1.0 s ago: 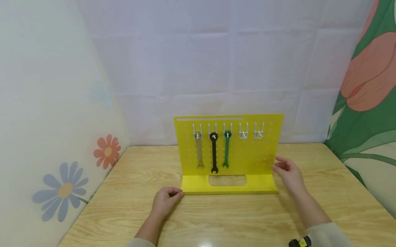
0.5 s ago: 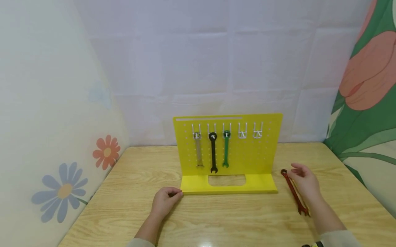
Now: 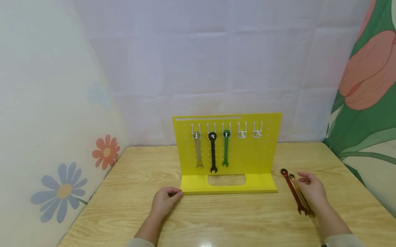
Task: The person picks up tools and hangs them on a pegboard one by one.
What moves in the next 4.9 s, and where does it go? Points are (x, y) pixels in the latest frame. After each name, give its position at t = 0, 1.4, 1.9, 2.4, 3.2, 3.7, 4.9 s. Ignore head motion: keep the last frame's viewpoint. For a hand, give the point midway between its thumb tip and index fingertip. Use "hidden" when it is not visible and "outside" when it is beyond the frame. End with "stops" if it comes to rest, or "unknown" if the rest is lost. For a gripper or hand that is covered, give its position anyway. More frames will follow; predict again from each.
gold combination wrench: (300, 193) (300, 191) (299, 188) (296, 179) (278, 165) (262, 160) (245, 154)
right hand: (282, 175) (284, 183) (282, 177) (279, 166) (263, 153) (246, 150) (231, 146)

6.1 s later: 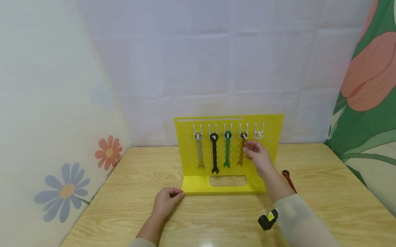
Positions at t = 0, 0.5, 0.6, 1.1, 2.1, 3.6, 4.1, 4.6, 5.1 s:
red combination wrench: (294, 190) (294, 190) (294, 190) (294, 190) (294, 190) (294, 191) (295, 190) (295, 184) (292, 172)
right hand: (231, 145) (241, 148) (243, 150) (260, 156) (278, 175) (274, 181) (276, 178) (276, 172) (270, 160)

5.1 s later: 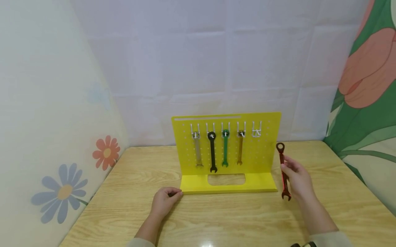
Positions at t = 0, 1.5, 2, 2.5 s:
red combination wrench: (283, 172) (260, 156) (258, 154) hidden
right hand: (268, 158) (245, 147) (243, 145) unknown

